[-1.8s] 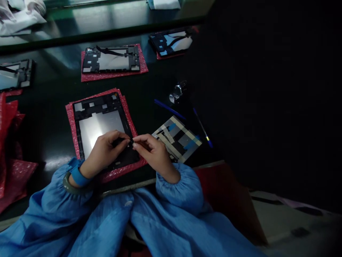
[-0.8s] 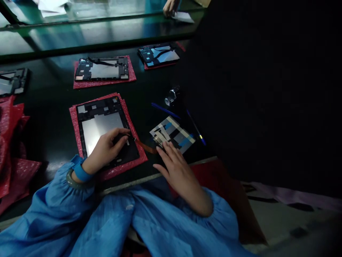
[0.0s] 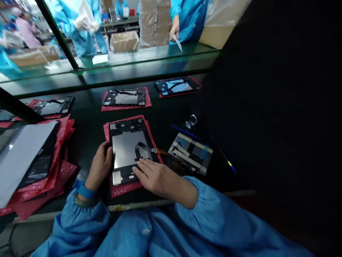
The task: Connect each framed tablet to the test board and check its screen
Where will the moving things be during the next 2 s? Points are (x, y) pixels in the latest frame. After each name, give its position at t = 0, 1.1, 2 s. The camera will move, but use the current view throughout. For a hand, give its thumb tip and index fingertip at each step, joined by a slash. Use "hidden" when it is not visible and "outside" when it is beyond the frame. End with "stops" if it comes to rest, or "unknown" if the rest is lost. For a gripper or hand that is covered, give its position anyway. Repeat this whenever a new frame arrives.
right hand: (140, 172)/(134, 167) (176, 169)/(165, 182) (175, 152)/(170, 149)

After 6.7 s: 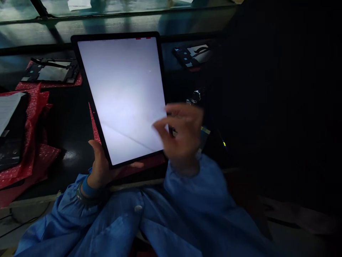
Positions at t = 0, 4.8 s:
right hand: (153, 124)/(152, 126) (198, 79)/(188, 95)

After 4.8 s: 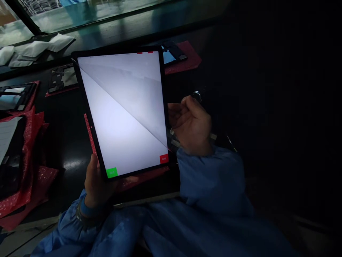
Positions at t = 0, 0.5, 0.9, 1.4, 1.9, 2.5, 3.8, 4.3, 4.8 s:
black framed tablet: hidden (127, 113) (128, 121) (134, 119) (140, 131) (120, 111) (134, 126) (138, 129) (142, 132)
right hand: (191, 86)/(184, 103) (205, 86)/(181, 104) (193, 92)/(176, 106) (167, 119)/(143, 110) (148, 226)/(145, 217) (218, 153)/(199, 136) (192, 161)/(183, 147) (192, 162)/(182, 148) (191, 165)/(181, 149)

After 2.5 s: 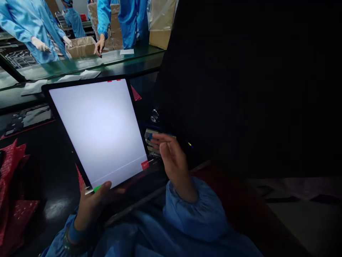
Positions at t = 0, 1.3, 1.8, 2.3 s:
black framed tablet: (100, 130) (114, 141) (117, 142) (120, 144)
left hand: (117, 179)/(107, 166) (115, 178)/(116, 186) unknown
right hand: (161, 142)/(154, 137) (156, 155)/(151, 149) (157, 157)/(151, 150) (158, 160)/(152, 152)

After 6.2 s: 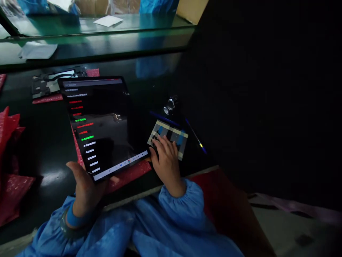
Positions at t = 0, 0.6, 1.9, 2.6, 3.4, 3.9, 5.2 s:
black framed tablet: (104, 125) (107, 130) (104, 150) (107, 146) stops
blue pen: (165, 119) (165, 119) (165, 119) (165, 119) (166, 115) (169, 114) (199, 139)
right hand: (149, 148)/(150, 141) (149, 146)/(149, 138) (103, 180)/(100, 162) (138, 149)/(132, 148) (175, 122)/(169, 124) (178, 120)/(174, 121) (162, 123)/(161, 141)

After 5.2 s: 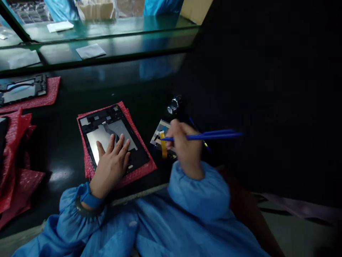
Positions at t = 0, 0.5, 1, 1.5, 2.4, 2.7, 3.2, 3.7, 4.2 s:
black framed tablet: (112, 141) (112, 141) (112, 141) (112, 147) (114, 151) (115, 149) (96, 85) (79, 79) (75, 81)
red bubble wrap sheet: (115, 145) (115, 145) (115, 145) (113, 150) (116, 155) (117, 152) (101, 92) (82, 82) (77, 83)
orange flex cable: (164, 145) (164, 145) (164, 145) (164, 145) (164, 145) (164, 145) (164, 145) (164, 145) (153, 138)
blue pen: (203, 136) (172, 114) (178, 117) (178, 117) (172, 109) (171, 105) stops
left hand: (127, 152)/(130, 140) (125, 152)/(129, 141) (93, 124)/(90, 114) (93, 111)/(90, 115) (96, 110)/(87, 116) (91, 111)/(95, 114) (56, 75)/(66, 83) (69, 79)/(62, 73) (122, 142)/(120, 128)
right hand: (166, 121)/(165, 139) (170, 109)/(176, 97) (134, 168)/(133, 157) (136, 168)/(134, 158) (176, 114)/(172, 116) (174, 113)/(162, 114) (196, 126)/(188, 119) (183, 141)/(176, 129) (157, 140)/(153, 132)

